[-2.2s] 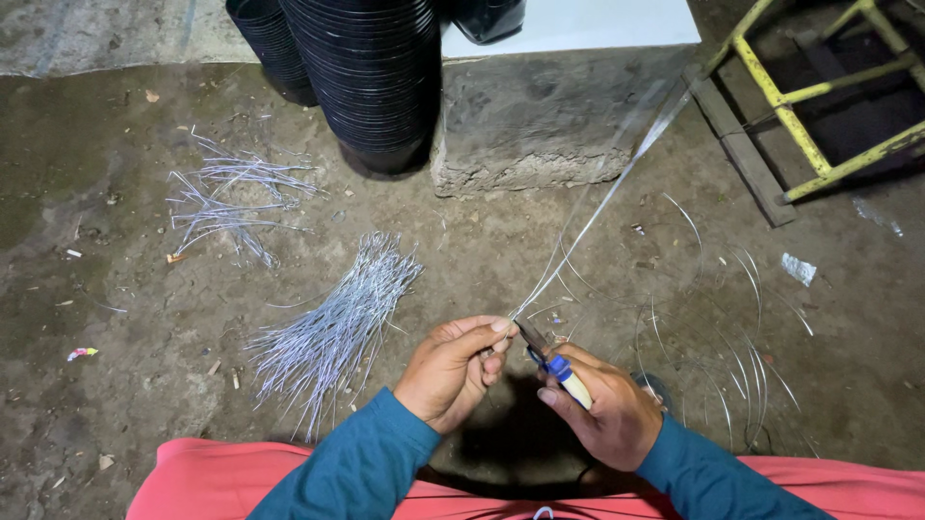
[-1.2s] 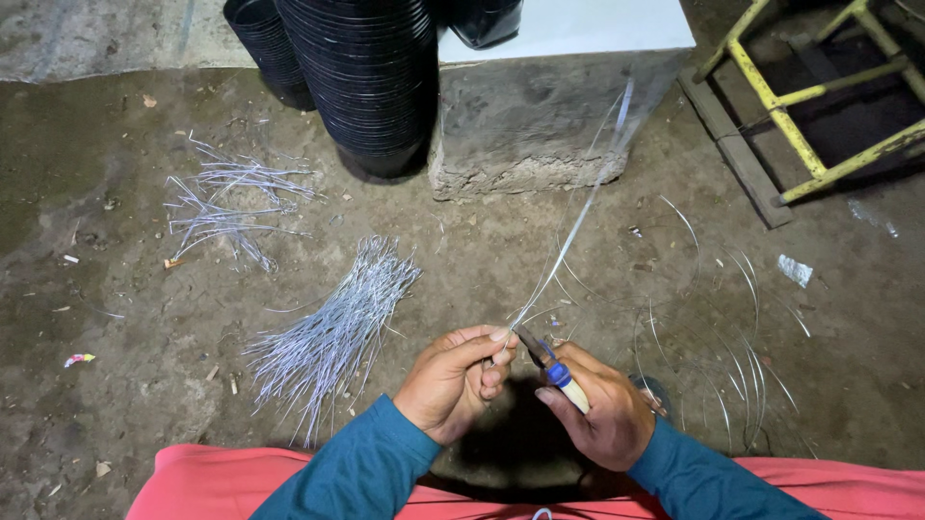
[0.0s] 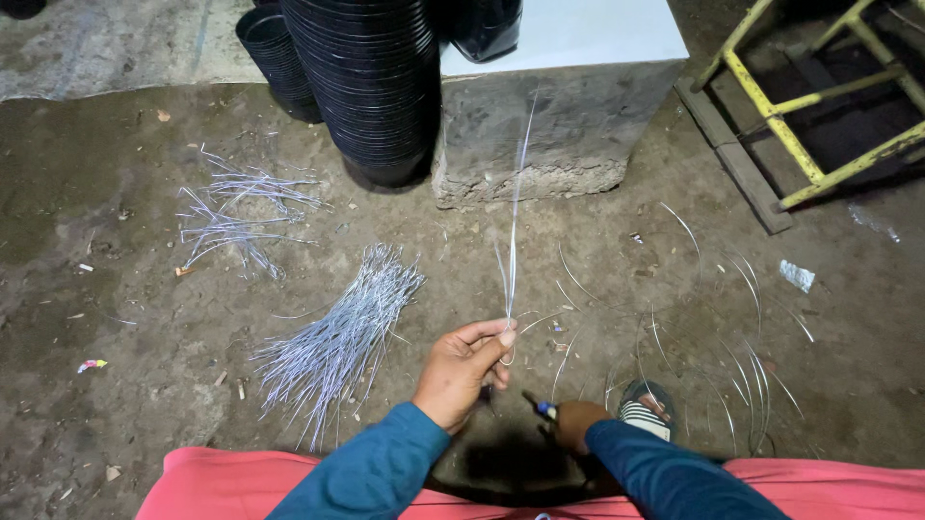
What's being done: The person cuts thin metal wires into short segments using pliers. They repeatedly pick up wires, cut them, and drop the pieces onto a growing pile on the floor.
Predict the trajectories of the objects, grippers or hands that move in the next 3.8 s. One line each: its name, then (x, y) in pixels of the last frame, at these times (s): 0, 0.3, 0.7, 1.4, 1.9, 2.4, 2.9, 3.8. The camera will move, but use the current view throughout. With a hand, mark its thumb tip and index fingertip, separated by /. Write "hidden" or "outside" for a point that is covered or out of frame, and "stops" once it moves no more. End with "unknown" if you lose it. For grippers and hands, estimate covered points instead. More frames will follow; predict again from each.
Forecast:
pliers with blue and cream handles: (545, 410) (554, 438) (563, 454) stops
bunch of long twisted wires: (513, 253) (502, 244) (526, 268) (456, 308) (445, 318) (489, 295) (547, 340) (545, 347)
left hand: (508, 340)/(517, 327) (504, 334)/(507, 323) (516, 352)/(522, 330) (442, 279)/(449, 276) (416, 256)/(426, 248) (488, 292)/(497, 287) (535, 347)/(538, 348) (537, 355)/(538, 352)
right hand: (544, 428)/(559, 426) (543, 416)/(548, 411) (523, 335)/(516, 342) (502, 394)/(511, 404) (490, 425)/(499, 434) (514, 379)/(518, 344) (563, 341)/(559, 332) (557, 355)/(551, 345)

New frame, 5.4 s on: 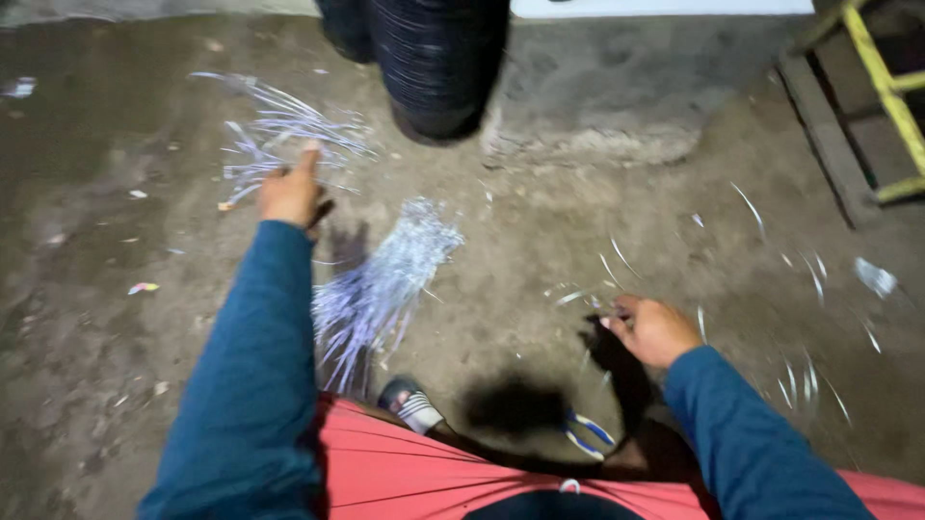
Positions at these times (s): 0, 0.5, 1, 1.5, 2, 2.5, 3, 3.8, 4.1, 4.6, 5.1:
bunch of long wires with looped end: hidden hidden hidden hidden hidden (405, 235) (414, 239) (538, 262) (505, 264) (431, 217) (420, 193)
single thin wire strand: hidden hidden hidden hidden hidden hidden hidden (601, 381) (589, 381) (499, 343) hidden
left hand: (312, 153)/(306, 170) (408, 214)/(404, 193) (426, 228)/(419, 207) (409, 210)/(400, 203) (423, 257)/(412, 228) (416, 235)/(411, 221) (436, 210)/(434, 204) (557, 252)/(554, 243) (506, 257)/(503, 264) (433, 214)/(446, 203) (420, 198)/(438, 193)
right hand: (612, 324)/(622, 314) (643, 339)/(643, 330) (628, 358)/(635, 357) (641, 356)/(649, 347) (616, 339)/(620, 331) (523, 376)/(513, 360) (520, 353)/(519, 340) (600, 276)/(583, 277) (629, 308)/(622, 301) (561, 349)/(557, 340) (507, 320)/(514, 319)

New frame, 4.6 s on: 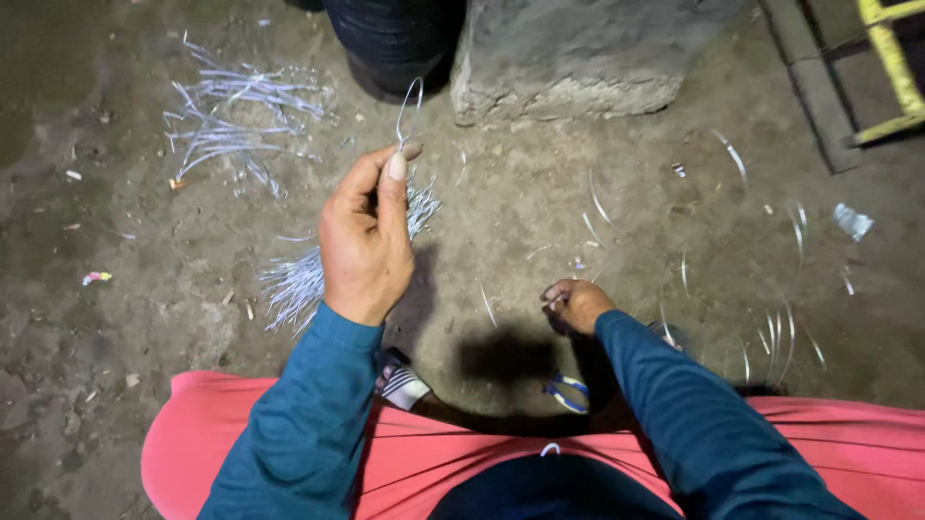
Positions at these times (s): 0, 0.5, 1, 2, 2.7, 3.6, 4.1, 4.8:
bunch of long wires with looped end: (397, 166) (382, 138) (380, 141) (474, 203) (573, 227) (654, 175) (652, 177) (531, 146)
single thin wire strand: (488, 303) hidden hidden (547, 337) (561, 347) hidden hidden hidden
left hand: (399, 162)/(415, 150) (382, 143)/(404, 138) (379, 143)/(400, 140) (483, 201)/(484, 186) (572, 225)/(594, 230) (587, 246)/(622, 235) (596, 234)/(622, 230) (530, 183)/(557, 168)
right hand: (552, 306)/(548, 297) (496, 279)/(503, 278) (468, 293)/(470, 293) (529, 192)/(524, 188) (579, 229)/(554, 205) (759, 70)/(745, 69) (759, 65)/(745, 71) (519, 321)/(538, 291)

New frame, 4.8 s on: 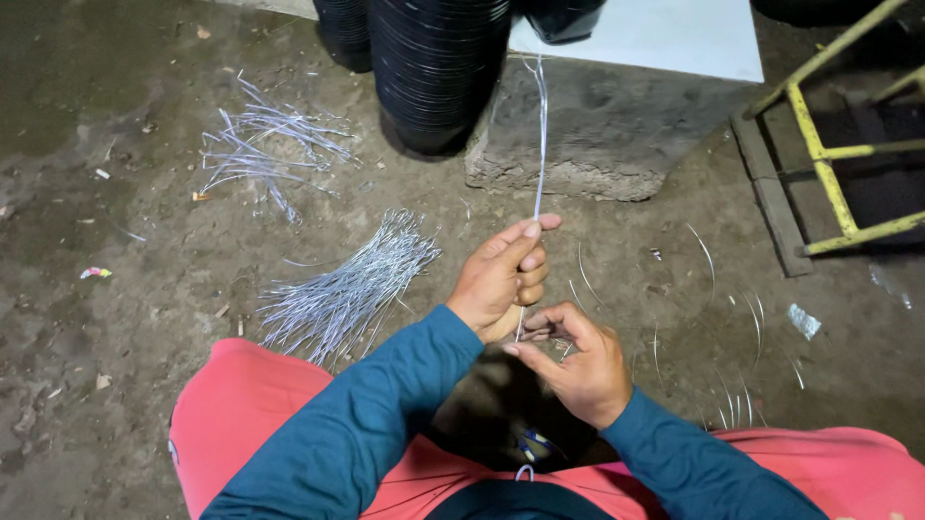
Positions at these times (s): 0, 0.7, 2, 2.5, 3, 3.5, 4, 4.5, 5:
bunch of long wires with looped end: (538, 202) (537, 218) (602, 272) (574, 304) (554, 314) (561, 315) (560, 319) (567, 314) (567, 345)
left hand: (534, 231)/(556, 223) (531, 236)/(553, 232) (503, 301)/(533, 276) (586, 314)/(591, 293) (588, 317)/(590, 312) (593, 322)/(596, 306) (587, 323)/(591, 314) (576, 314)/(579, 303) (572, 357)/(586, 352)
right hand: (512, 349)/(531, 325) (519, 351)/(530, 337) (711, 250)/(694, 248) (635, 288)/(623, 288) (607, 306)/(596, 301) (612, 306)/(603, 313) (618, 308)/(619, 298) (595, 339)/(599, 321) (601, 340)/(593, 339)

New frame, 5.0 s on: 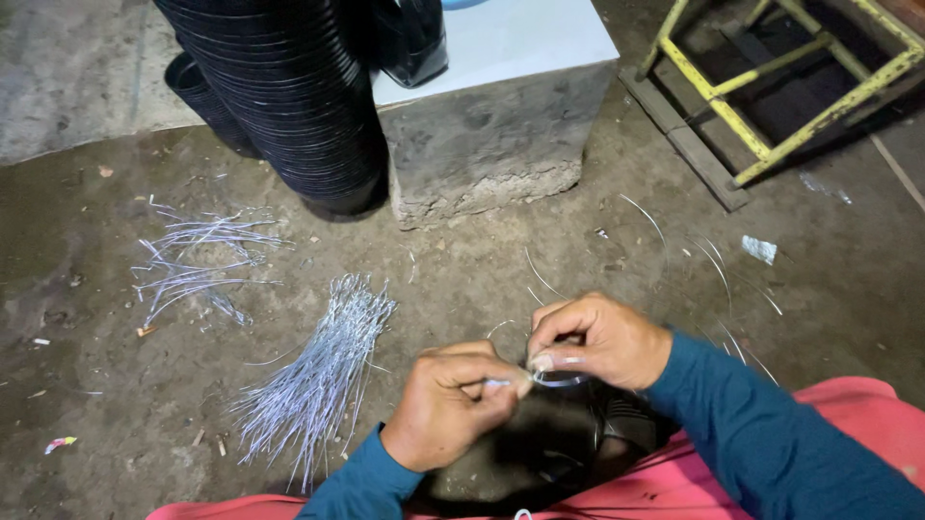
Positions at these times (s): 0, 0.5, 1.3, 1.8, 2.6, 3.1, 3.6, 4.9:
bunch of long wires with looped end: (506, 381) (491, 350) (490, 345) (506, 383) (494, 347) (503, 389) (485, 371) (488, 373)
left hand: (511, 393)/(522, 384) (498, 356)/(497, 347) (493, 350)/(493, 335) (509, 396)/(517, 385) (493, 362)/(492, 347) (507, 398)/(510, 389) (485, 382)/(486, 375) (499, 382)/(499, 378)
right hand: (538, 364)/(532, 364) (527, 367)/(529, 357) (521, 356)/(519, 354) (535, 375)/(537, 376) (514, 359)/(524, 353) (518, 382)/(523, 387) (521, 377)/(515, 355) (521, 382)/(520, 364)

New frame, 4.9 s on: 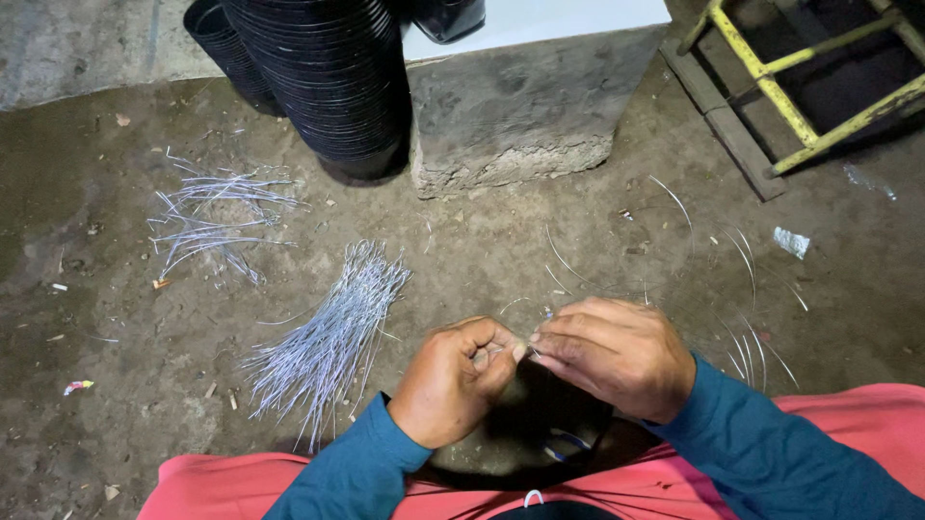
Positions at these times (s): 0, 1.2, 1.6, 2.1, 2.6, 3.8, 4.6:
bunch of long wires with looped end: (506, 348) (513, 348) (518, 370) (523, 380) (504, 354) (599, 228) (477, 180)
left hand: (516, 358)/(516, 353) (515, 362)/(512, 354) (515, 391)/(515, 382) (528, 409)/(534, 393) (512, 365)/(513, 355) (494, 331)/(493, 313) (477, 315)/(474, 298)
right hand: (540, 360)/(541, 341) (537, 356)/(539, 341) (552, 383)/(558, 372) (566, 401)/(559, 398) (567, 364)/(571, 358) (539, 472)/(537, 433) (536, 427)/(528, 405)

